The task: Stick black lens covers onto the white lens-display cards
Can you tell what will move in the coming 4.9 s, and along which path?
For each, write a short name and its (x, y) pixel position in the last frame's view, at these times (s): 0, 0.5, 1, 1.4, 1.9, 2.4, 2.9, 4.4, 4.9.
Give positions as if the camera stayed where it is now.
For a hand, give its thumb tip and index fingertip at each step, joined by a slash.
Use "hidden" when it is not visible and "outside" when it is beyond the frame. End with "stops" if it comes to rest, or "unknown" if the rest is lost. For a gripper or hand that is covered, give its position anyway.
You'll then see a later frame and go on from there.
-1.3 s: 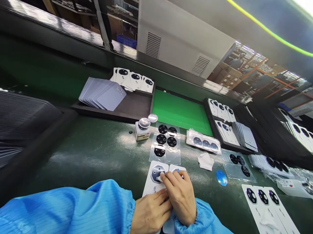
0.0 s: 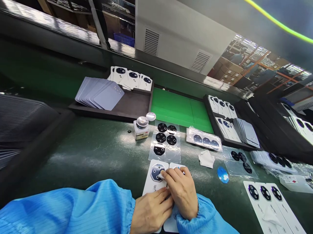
small white wiping cloth: (161, 175) (161, 171) (160, 176) (163, 174) (158, 169) (157, 170) (158, 170) (189, 148) (193, 150)
black tweezers: hidden hidden hidden hidden hidden hidden hidden (190, 151) (197, 156)
left hand: (173, 206)/(173, 205) (172, 205)/(173, 205) (173, 206)/(172, 205) (174, 206)/(173, 206) (174, 207)/(172, 207) (174, 208)/(172, 207) (174, 207)/(172, 208) (174, 213)/(178, 203) (173, 216)/(178, 206)
right hand: (166, 177)/(162, 174) (164, 171)/(160, 170) (164, 176)/(159, 175) (169, 177)/(163, 173) (160, 170)/(158, 168) (161, 173)/(158, 169) (162, 172)/(158, 169) (190, 147)/(189, 145) (210, 179)/(201, 177)

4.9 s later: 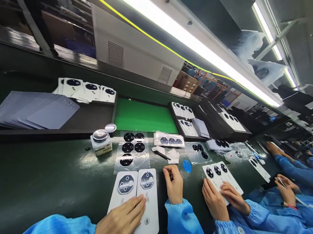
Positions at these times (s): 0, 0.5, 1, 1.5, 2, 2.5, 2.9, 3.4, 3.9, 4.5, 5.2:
small dark putty ball: (88, 149) (88, 149) (88, 143) (134, 218) (159, 197) (153, 185) (148, 183) (146, 183) (149, 183) (146, 182) (157, 174)
left hand: (138, 217)/(146, 206) (142, 220)/(144, 213) (89, 142)/(90, 146) (133, 218)/(128, 214) (145, 198)/(145, 201) (144, 190)/(145, 191) (144, 189)/(146, 191) (144, 190)/(145, 194) (143, 191)/(144, 194) (144, 190)/(144, 193) (141, 191)/(142, 191)
right hand: (172, 170)/(166, 172) (181, 169)/(174, 165) (169, 162)/(166, 162) (141, 222)/(141, 209) (161, 191)/(159, 191) (156, 182)/(152, 184) (154, 179)/(149, 182) (155, 178)/(148, 181) (156, 177)/(149, 180) (155, 177)/(149, 182) (161, 170)/(157, 172)

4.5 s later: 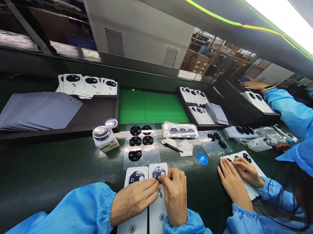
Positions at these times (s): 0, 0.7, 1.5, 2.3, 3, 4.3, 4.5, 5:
small dark putty ball: (158, 177) (169, 168) (167, 172) (157, 174) (155, 173) (173, 171) (171, 167) (170, 172)
left hand: (155, 192)/(156, 191) (151, 194)/(154, 191) (149, 186)/(151, 186) (151, 185)/(152, 187) (150, 184)/(152, 187) (120, 191)/(130, 192) (122, 201)/(128, 201) (123, 201)/(129, 199)
right hand: (167, 175)/(161, 179) (173, 167)/(169, 168) (167, 170)/(167, 173) (164, 171)/(157, 174) (162, 173)/(154, 173) (175, 166)/(173, 173) (173, 168)/(170, 169) (172, 168)/(171, 169)

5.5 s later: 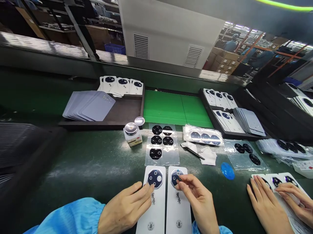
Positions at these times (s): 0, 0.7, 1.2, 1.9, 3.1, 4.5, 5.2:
small dark putty ball: (177, 181) (155, 181) (155, 182) (156, 182) (154, 176) (151, 176) (184, 156)
left hand: (147, 200)/(151, 198) (148, 198)/(152, 197) (148, 199)/(152, 197) (148, 199)/(152, 198) (143, 191)/(148, 190) (143, 192)/(147, 193) (141, 190)/(147, 194)
right hand: (179, 181)/(178, 179) (162, 177)/(156, 184) (162, 177)/(156, 185) (161, 178)/(157, 186) (160, 172)/(155, 177) (151, 171)/(152, 166) (187, 160)/(177, 153)

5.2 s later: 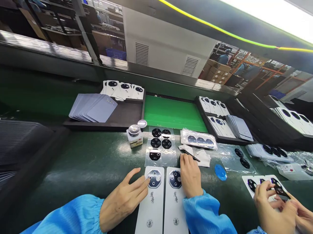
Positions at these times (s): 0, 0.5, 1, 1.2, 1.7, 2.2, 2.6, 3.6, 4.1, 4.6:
left hand: (143, 187)/(146, 192) (144, 177)/(153, 184) (153, 177)/(156, 181) (153, 170)/(157, 175) (154, 167)/(157, 170) (153, 169)/(157, 176) (151, 182)/(152, 192) (168, 176)/(173, 181) (170, 179)/(177, 182) (172, 170)/(178, 170)
right hand: (184, 161)/(175, 155) (204, 186)/(194, 170) (162, 204)/(150, 196) (161, 204)/(150, 196) (161, 203)/(151, 196) (161, 203)/(150, 195) (161, 204)/(151, 195) (179, 213)/(173, 213) (177, 210)/(169, 209) (179, 210)/(171, 209)

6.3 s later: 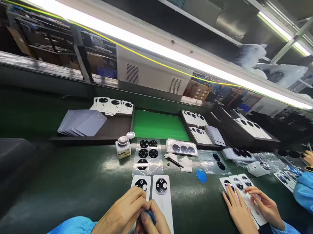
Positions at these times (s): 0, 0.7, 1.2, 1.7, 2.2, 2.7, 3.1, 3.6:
white lens-display card: (137, 204) (137, 204) (137, 204) (137, 204) (137, 204) (136, 208) (134, 220) (130, 204)
blue protective film: (148, 216) (144, 211) (156, 165) (156, 165) hidden hidden hidden hidden
blue protective film: (150, 217) (145, 211) (157, 166) (157, 166) hidden hidden hidden hidden
left hand: (140, 203)/(147, 212) (140, 203)/(142, 210) (131, 190)/(132, 195) (126, 190)/(131, 185) (131, 199)/(137, 177) (128, 203)/(139, 175) (125, 213)/(138, 188) (132, 183)/(134, 188)
right hand: (164, 217)/(157, 209) (156, 208)/(153, 205) (160, 163)/(159, 162) (159, 166)/(155, 164) (141, 169)/(141, 159) (143, 169)/(140, 158) (143, 170)/(140, 160) (146, 166)/(145, 157)

